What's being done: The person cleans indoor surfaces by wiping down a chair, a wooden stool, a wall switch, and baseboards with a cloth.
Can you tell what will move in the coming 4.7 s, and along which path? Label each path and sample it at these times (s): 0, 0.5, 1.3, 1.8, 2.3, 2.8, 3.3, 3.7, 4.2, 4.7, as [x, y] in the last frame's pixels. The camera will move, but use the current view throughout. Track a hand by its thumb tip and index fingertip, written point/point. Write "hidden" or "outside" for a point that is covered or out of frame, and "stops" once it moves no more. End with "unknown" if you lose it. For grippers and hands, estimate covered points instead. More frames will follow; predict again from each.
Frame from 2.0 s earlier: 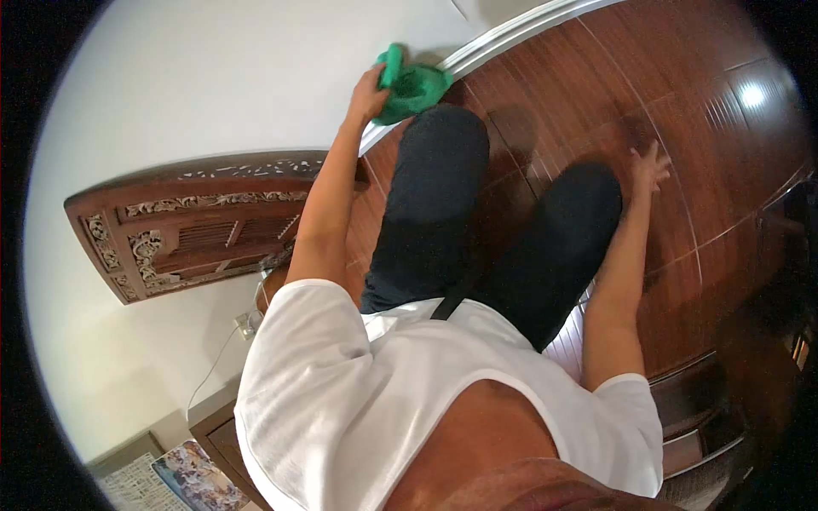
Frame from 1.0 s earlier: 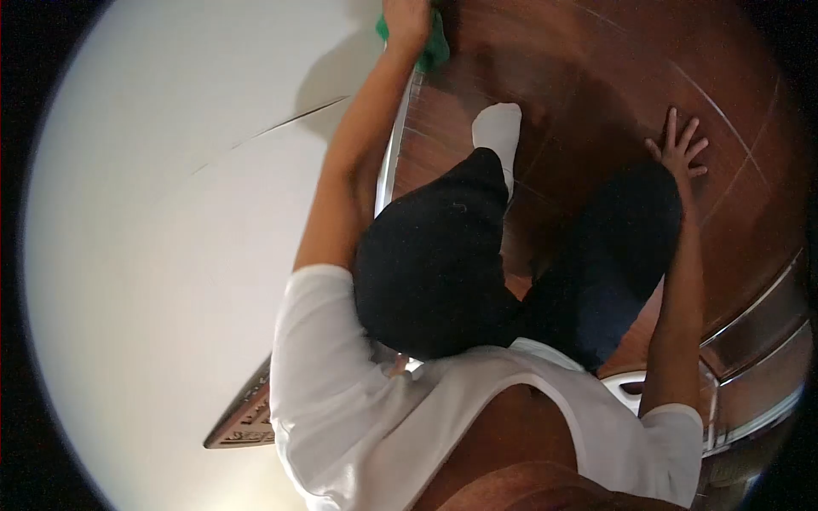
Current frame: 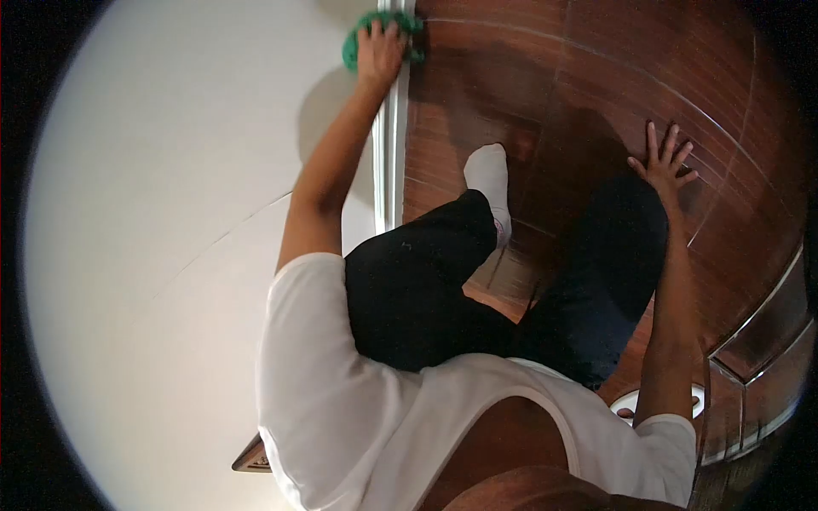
green cleaning cloth: [381, 36] [388, 37] [390, 143] [408, 173] [454, 103] [387, 16] [400, 29] outside outside [439, 40]
left hand: [395, 50]/[403, 38] [397, 48]/[402, 33] [402, 155]/[399, 143] [395, 171]/[409, 161] [400, 92]/[433, 52] [185, 80]/[162, 57] [202, 66]/[180, 46] [190, 77]/[162, 59] unknown

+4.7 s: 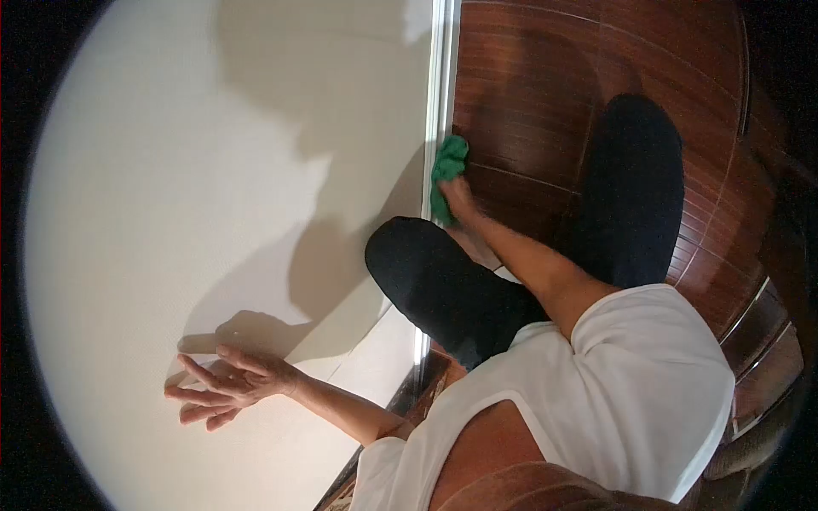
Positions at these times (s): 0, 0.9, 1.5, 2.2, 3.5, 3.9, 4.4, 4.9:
green cleaning cloth: [447, 171] [451, 70] [447, 22] [465, 26] [382, 5] [371, 45] [370, 26] outside
left hand: [218, 351]/[184, 351] [210, 350]/[185, 346] [214, 351]/[184, 345] [211, 350]/[184, 347] [123, 415]/[115, 438] [95, 359]/[92, 385] unknown
right hand: [440, 170]/[443, 160] [444, 81]/[453, 74] [447, 52]/[448, 45] [460, 38]/[462, 32] [374, 28]/[383, 10] [368, 78]/[375, 63] [367, 44]/[372, 31] outside

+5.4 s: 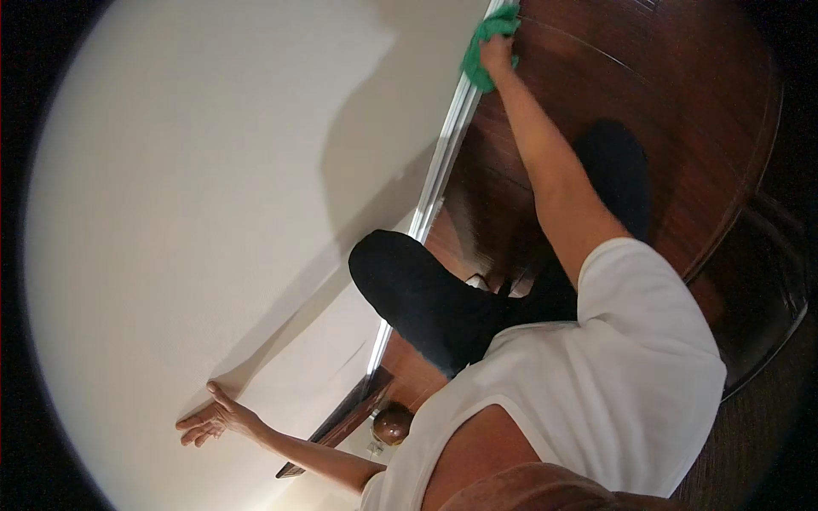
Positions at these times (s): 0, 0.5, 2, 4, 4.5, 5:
green cleaning cloth: [489, 46] [440, 211] [545, 53] [538, 5] [506, 81] [559, 40]
right hand: [475, 48]/[481, 45] [441, 211]/[444, 192] [520, 3]/outside [526, 13]/[528, 12] [494, 78]/[496, 73] [560, 57]/[550, 31]

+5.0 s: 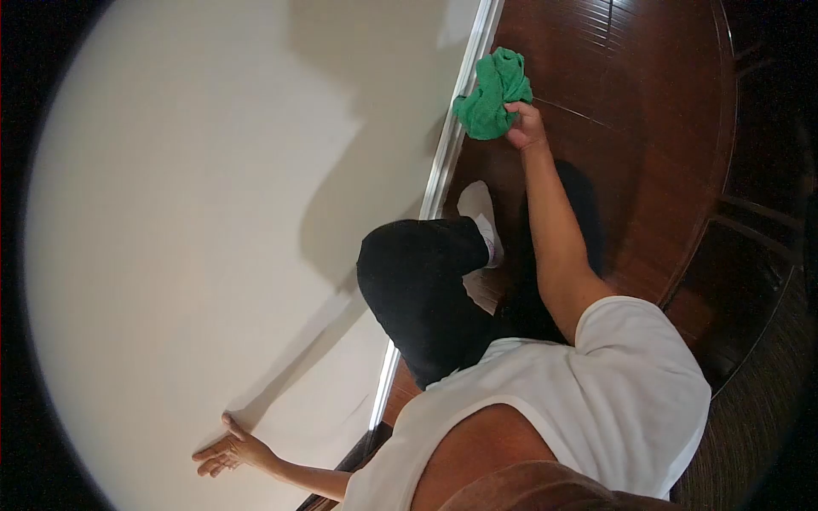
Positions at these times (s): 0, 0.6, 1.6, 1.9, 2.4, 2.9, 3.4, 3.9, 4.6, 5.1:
green cleaning cloth: [493, 95] [530, 194] [468, 323] [468, 323] [477, 217] [469, 207] [461, 198] [400, 178] [464, 31] [424, 207]
left hand: [222, 415]/[194, 459] [216, 419]/[194, 451] [407, 347]/[348, 333] [466, 286]/[450, 248] [505, 261]/[521, 221] unknown
right hand: [507, 105]/[497, 84] [517, 147]/[522, 133] [633, 251]/[652, 230] [664, 264]/[685, 245] [593, 320]/[612, 298] [602, 282]/[604, 266] [636, 179]/[646, 154] [619, 175]/[644, 152] [677, 159]/[706, 129] [683, 155]/[713, 125]

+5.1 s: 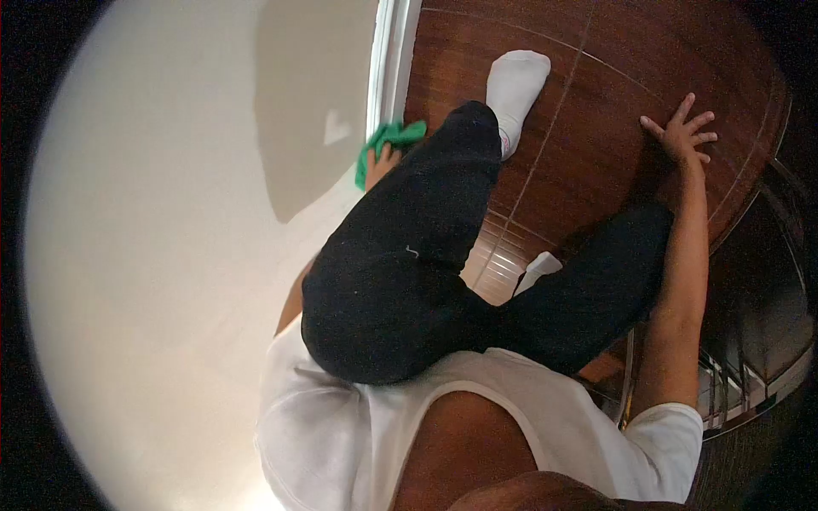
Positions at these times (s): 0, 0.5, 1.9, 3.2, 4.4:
green cleaning cloth: [385, 147] [381, 118] outside outside [462, 4]
left hand: [403, 147]/[404, 136] [409, 116]/[403, 111] [415, 2]/outside [404, 5]/outside [487, 29]/[477, 12]

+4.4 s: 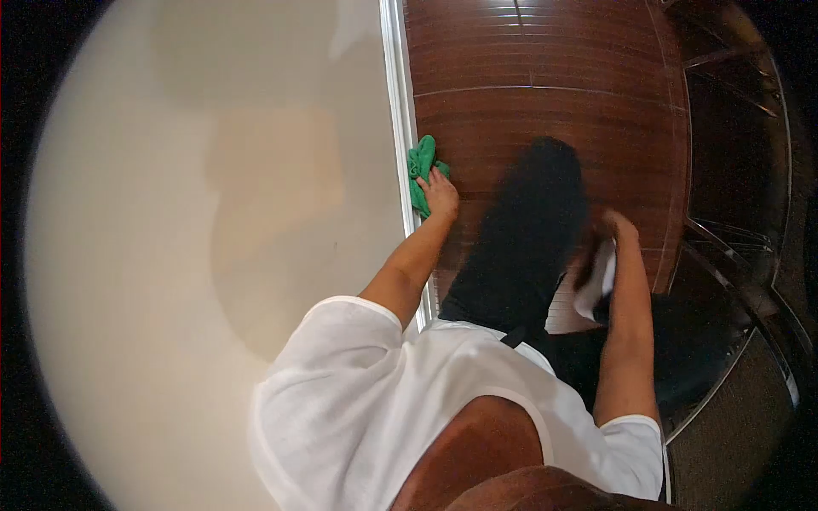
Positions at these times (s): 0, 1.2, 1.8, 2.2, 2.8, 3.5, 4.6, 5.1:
green cleaning cloth: [424, 169] [379, 153] [378, 64] [393, 145] [372, 77] [380, 146] [381, 31] [382, 34]
left hand: [446, 184]/[436, 170] [398, 173]/[384, 152] [375, 72]/[372, 51] [401, 155]/[398, 149] [380, 84]/[384, 70] [388, 154]/[377, 136] [394, 40]/[381, 27] [380, 35]/[378, 23]
right hand: [593, 230]/[599, 209] [566, 144]/[572, 116] [568, 150]/[571, 122] [567, 158]/[571, 122] [559, 157]/[569, 121] [563, 157]/[569, 122] [628, 185]/[637, 187] [621, 81]/[629, 79]

